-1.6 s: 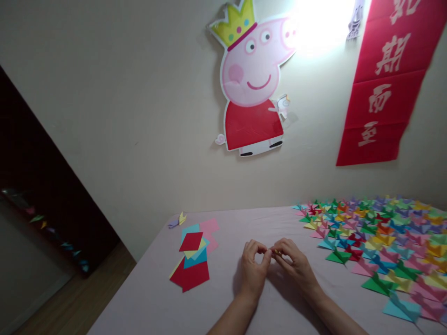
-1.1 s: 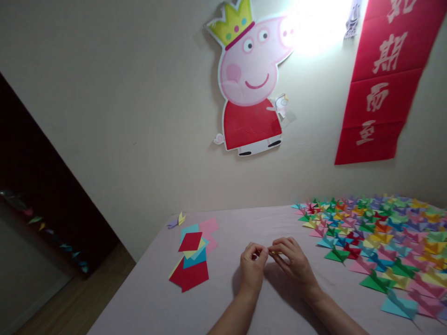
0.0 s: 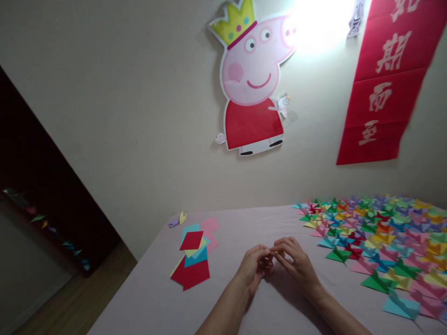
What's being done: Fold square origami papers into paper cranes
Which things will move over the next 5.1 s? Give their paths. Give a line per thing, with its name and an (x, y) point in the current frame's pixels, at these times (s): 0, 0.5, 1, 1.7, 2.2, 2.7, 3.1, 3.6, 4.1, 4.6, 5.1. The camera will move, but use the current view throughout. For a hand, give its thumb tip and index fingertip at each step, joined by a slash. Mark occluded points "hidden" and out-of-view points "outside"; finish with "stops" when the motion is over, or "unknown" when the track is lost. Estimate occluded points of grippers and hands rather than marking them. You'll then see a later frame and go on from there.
left hand: (271, 252)/(269, 255) (272, 252)/(270, 254) (274, 253)/(274, 257) (264, 245)/(261, 255) (272, 250)/(269, 256) (272, 249)/(267, 254) (271, 248)/(265, 252) (271, 251)/(261, 246) (277, 258)/(274, 264) (278, 261)/(276, 267) (278, 261)/(275, 268)

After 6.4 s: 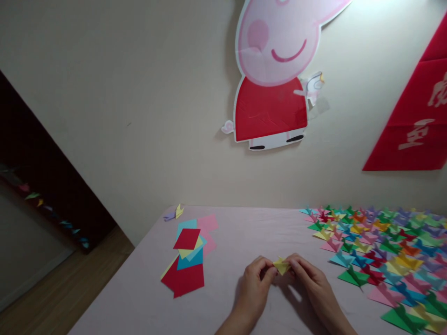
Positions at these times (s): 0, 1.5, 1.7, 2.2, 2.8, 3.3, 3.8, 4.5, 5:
yellow paper crane: (281, 266) (276, 266) (279, 266) (363, 298) (363, 294) (359, 291) (369, 297) stops
left hand: (275, 270)/(276, 277) (276, 273)/(279, 279) (278, 272)/(279, 279) (277, 278)/(281, 277) (276, 278)/(282, 278) (279, 276)/(281, 279) (274, 281)/(280, 276) (184, 278)/(184, 254) (186, 288)/(190, 274)
right hand: (291, 261)/(287, 272) (280, 274)/(280, 279) (281, 272)/(283, 281) (377, 296)/(381, 307) (372, 291)/(380, 307) (372, 285)/(373, 296) (347, 285)/(341, 270) (292, 301)/(286, 291) (294, 300)/(289, 305)

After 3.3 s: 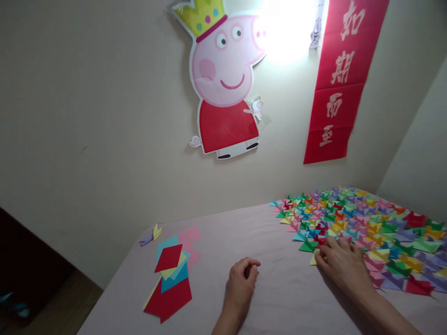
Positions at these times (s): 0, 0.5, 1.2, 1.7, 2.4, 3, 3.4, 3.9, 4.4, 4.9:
red origami paper sheet: (175, 299) (175, 299) (175, 298) (174, 300) (259, 290) (272, 296) stops
left hand: (257, 266)/(260, 267) (253, 271)/(258, 265) (169, 300)/(167, 275) (173, 309)/(176, 293) (257, 306)/(262, 304) (261, 321)/(268, 314) (260, 320)/(266, 290) (266, 325)/(271, 299) outside/(277, 305) outside/(277, 306)
right hand: (320, 249)/(323, 257) (302, 254)/(297, 244) (269, 283)/(264, 276) (269, 281)/(267, 286) (282, 294)/(269, 296) (285, 305)/(284, 316) (282, 293)/(289, 304) (282, 289)/(287, 301) (283, 288)/(287, 300) (282, 290)/(280, 292)

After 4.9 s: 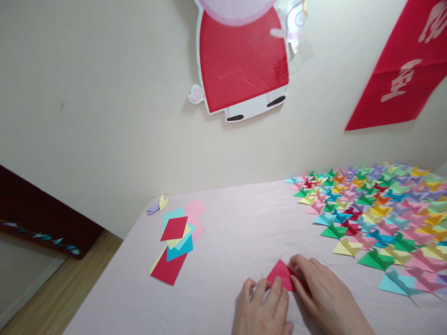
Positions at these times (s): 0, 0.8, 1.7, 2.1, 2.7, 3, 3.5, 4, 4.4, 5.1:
red origami paper sheet: (280, 275) (265, 222) (265, 223) (264, 222) (265, 235) (263, 231) (269, 233) (265, 229) stops
left hand: (294, 320)/(285, 288) (279, 248)/(266, 225) (261, 243)/(250, 229) (251, 242)/(245, 222) (271, 261)/(265, 229) (274, 265)/(261, 232) (277, 262)/(265, 233) (263, 249)/(258, 223) (262, 249)/(263, 232) (270, 254)/(268, 232)
right hand: (294, 274)/(291, 276) (271, 218)/(266, 212) (287, 231)/(273, 214) (281, 224)/(274, 217) (274, 228)/(271, 238) (275, 241)/(264, 239) (282, 232)/(273, 236) (272, 226)/(274, 236) (272, 223)/(273, 229) (271, 221)/(273, 228)

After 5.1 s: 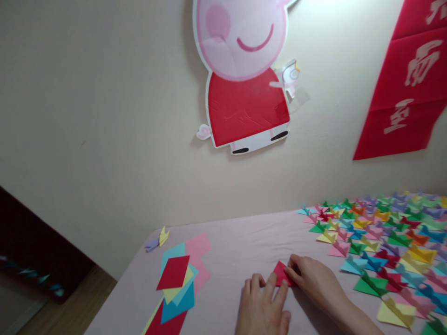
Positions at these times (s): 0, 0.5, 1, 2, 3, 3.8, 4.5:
red origami paper sheet: (281, 274) (285, 273) (285, 275) (293, 286) (283, 283) (285, 284) (288, 284)
left hand: (293, 317)/(286, 282) (292, 315)/(285, 285) (286, 313)/(273, 284) (273, 291)/(287, 290) outside/(288, 290) outside/(290, 290) outside/(291, 292)
right hand: (289, 265)/(292, 276) (289, 272)/(287, 269) (309, 280)/(296, 265) (313, 301)/(301, 297) (293, 271)/(294, 277) (296, 272)/(291, 276) (290, 281)/(290, 279)

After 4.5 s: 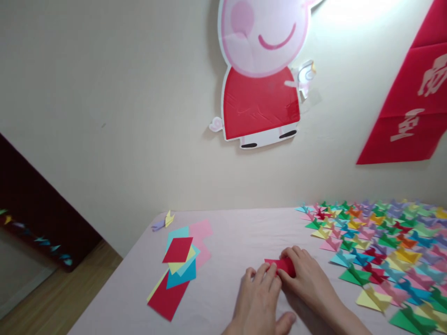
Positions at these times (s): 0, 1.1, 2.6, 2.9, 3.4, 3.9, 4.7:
red origami paper sheet: (281, 268) (282, 268) (282, 276) (282, 283) (279, 279) (280, 275) (273, 272)
left hand: (300, 318)/(283, 275) (267, 274)/(271, 269) (268, 269)/(285, 263) (277, 272)/(285, 265) (277, 283)/(282, 278) (269, 289)/(272, 291) (292, 328)/(277, 278)
right hand: (283, 266)/(283, 265) (303, 277)/(285, 260) (291, 288)/(283, 271) (289, 295)/(281, 278) (287, 278)/(277, 264) (303, 286)/(291, 286) (279, 260)/(283, 268)

